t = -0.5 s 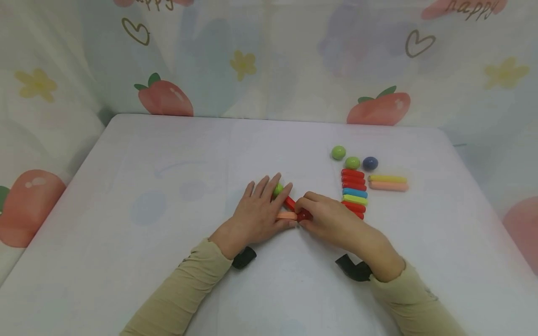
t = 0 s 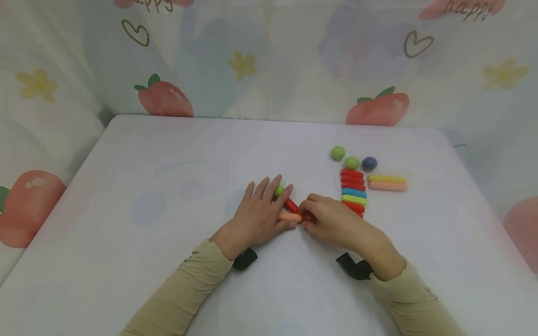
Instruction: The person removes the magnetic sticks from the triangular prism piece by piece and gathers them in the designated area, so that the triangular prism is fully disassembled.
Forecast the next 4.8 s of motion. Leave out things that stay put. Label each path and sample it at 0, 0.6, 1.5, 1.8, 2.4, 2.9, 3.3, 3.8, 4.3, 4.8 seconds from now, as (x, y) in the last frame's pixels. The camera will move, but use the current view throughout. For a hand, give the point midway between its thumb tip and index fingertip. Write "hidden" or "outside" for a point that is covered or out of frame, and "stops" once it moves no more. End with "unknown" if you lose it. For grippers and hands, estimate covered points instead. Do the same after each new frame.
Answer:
dark red magnetic ball: (307, 217) (308, 216) (304, 213) (304, 213) (307, 216) (313, 210) (319, 201) (332, 189) (341, 168) (349, 151)
right hand: (310, 222) (308, 222) (305, 221) (305, 219) (309, 224) (314, 216) (320, 207) (334, 192) (342, 173) (351, 158)

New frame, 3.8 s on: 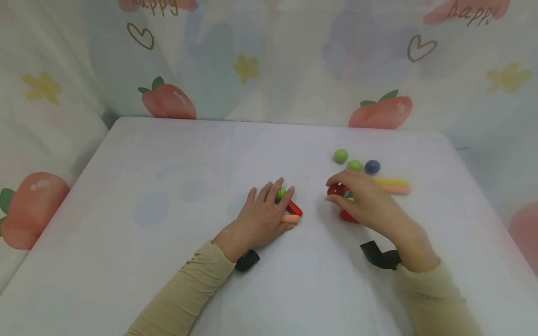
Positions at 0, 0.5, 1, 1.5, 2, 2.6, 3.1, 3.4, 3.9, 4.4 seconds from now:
dark red magnetic ball: (336, 192) (345, 172) (352, 155) (357, 146) (356, 149) stops
right hand: (337, 195) (346, 176) (354, 160) (356, 149) (357, 151) (358, 143) (350, 153) (341, 168) (327, 182) (310, 200)

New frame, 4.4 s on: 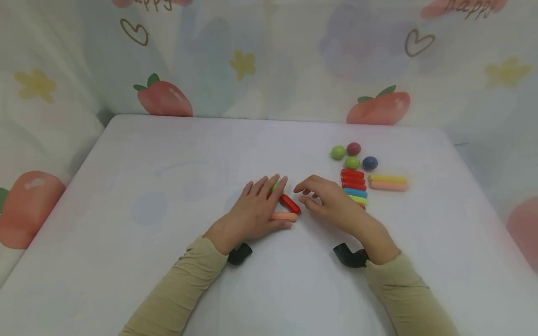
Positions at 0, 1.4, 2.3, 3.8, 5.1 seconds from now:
short red magnetic stick: (290, 204) (290, 201) (306, 201) (349, 210) (345, 220)
right hand: (307, 197) (297, 204) (309, 203) (350, 215) (350, 222)

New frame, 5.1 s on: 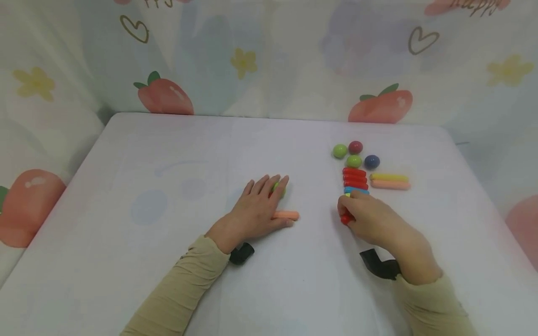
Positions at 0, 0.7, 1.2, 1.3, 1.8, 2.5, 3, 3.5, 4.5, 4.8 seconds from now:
short red magnetic stick: (347, 219) (353, 223) (357, 225) stops
long peach magnetic stick: (285, 215) (293, 220) (290, 222) (290, 222) (288, 223) (290, 219) (299, 219) (320, 205) (361, 184) (369, 184)
left hand: (298, 198) (302, 203) (305, 207) stops
right hand: (352, 222) (325, 215) (299, 223) (298, 224) (296, 226) (301, 223) (315, 220) (334, 210) (373, 191) (377, 191)

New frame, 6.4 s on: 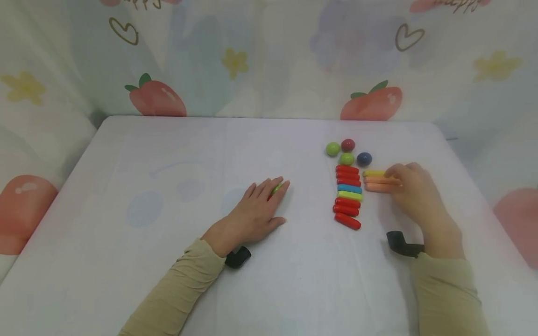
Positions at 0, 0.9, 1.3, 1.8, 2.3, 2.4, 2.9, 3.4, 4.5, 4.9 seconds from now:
green magnetic ball: (277, 189) (283, 205) (294, 210) (295, 211) (295, 210) (295, 211) (296, 206) (297, 204) (296, 208) (293, 214)
short red magnetic stick: hidden (272, 203) (282, 207) (281, 207) (281, 207) (282, 207) (283, 207) (283, 204) (283, 204) (280, 207)
left hand: (295, 201) (282, 205) (293, 207) (290, 202) (291, 203) unknown
right hand: (395, 184) (341, 187) (315, 203) (301, 213) (300, 213) (300, 213) (299, 209) (299, 206) (300, 212) (297, 218)

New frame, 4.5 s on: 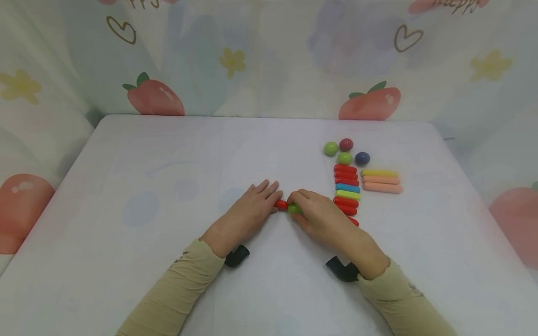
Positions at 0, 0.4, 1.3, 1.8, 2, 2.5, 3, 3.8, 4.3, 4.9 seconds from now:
green magnetic ball: (294, 208) (291, 214) (295, 210) (295, 208) (296, 207) (311, 188) (330, 174) (358, 146) (362, 141) (362, 144)
right hand: (298, 212) (296, 218) (299, 213) (299, 210) (300, 208) (315, 193) (334, 176) (361, 149) (365, 141) (368, 142)

